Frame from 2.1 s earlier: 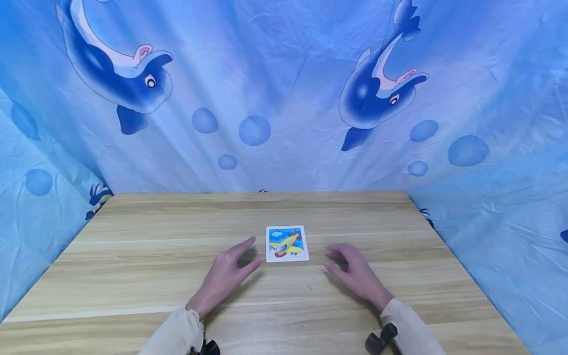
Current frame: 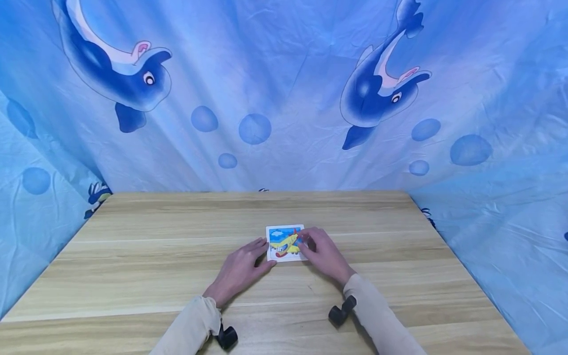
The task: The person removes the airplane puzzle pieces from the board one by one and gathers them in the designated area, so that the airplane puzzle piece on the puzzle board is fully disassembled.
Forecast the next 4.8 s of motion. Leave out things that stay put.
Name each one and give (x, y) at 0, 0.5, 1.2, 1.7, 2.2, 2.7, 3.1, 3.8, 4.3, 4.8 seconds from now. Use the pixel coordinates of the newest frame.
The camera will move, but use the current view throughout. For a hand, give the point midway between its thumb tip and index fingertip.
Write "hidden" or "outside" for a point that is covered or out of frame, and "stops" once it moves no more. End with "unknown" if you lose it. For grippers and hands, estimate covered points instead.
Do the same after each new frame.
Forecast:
right hand: (293, 243) (285, 241) (278, 239) (273, 237) (270, 236) stops

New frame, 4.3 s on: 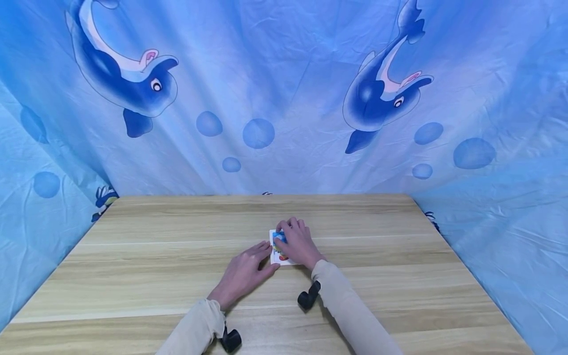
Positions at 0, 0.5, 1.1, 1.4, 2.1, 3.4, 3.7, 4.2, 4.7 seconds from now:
blue puzzle piece with white cloud: (279, 237) (278, 236) (278, 236) (279, 234) (278, 234) (306, 231) (314, 234) (324, 237) (331, 238)
right hand: (270, 238) (270, 238) (270, 238) (271, 236) (271, 235) (301, 233) (309, 234) (319, 237) (327, 237)

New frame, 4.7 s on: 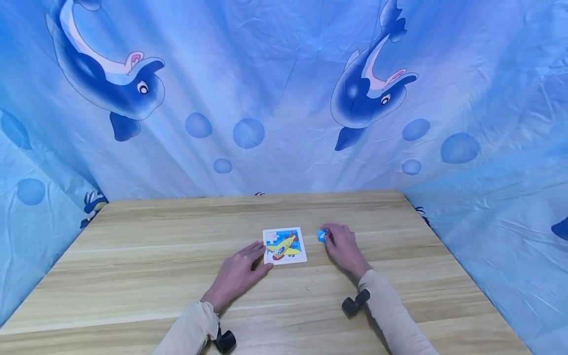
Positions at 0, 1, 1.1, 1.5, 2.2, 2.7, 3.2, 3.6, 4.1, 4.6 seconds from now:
right hand: (319, 235) (320, 237) (320, 237) (320, 236) (310, 235) (291, 239) (281, 239) (278, 239) stops

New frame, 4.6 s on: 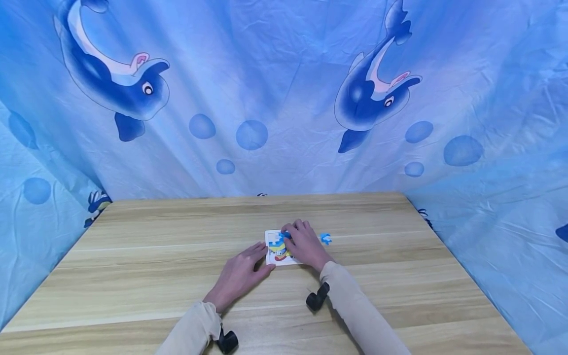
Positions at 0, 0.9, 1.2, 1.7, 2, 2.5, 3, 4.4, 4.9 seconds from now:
blue sky puzzle piece: (285, 235) (285, 234) (285, 233) (285, 235) (284, 234) (283, 234) (283, 234) (304, 233) (313, 233)
right hand: (277, 237) (277, 237) (277, 237) (278, 235) (278, 234) (277, 234) (279, 234) (302, 233) (311, 233)

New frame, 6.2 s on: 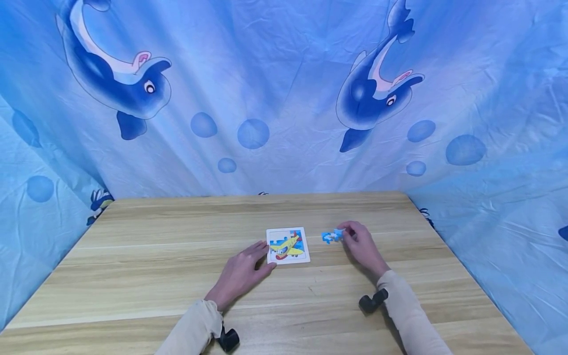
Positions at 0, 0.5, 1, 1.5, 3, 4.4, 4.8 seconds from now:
right hand: (337, 234) (343, 234) (344, 234) (343, 235) (342, 234) (312, 233) (307, 234)

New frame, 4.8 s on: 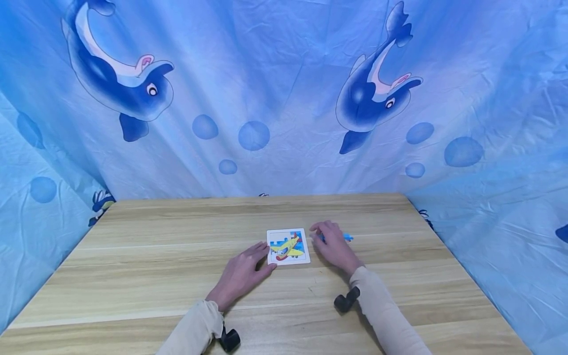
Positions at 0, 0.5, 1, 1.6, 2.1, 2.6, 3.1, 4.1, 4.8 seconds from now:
right hand: (307, 235) (302, 236) (298, 237) (296, 236) stops

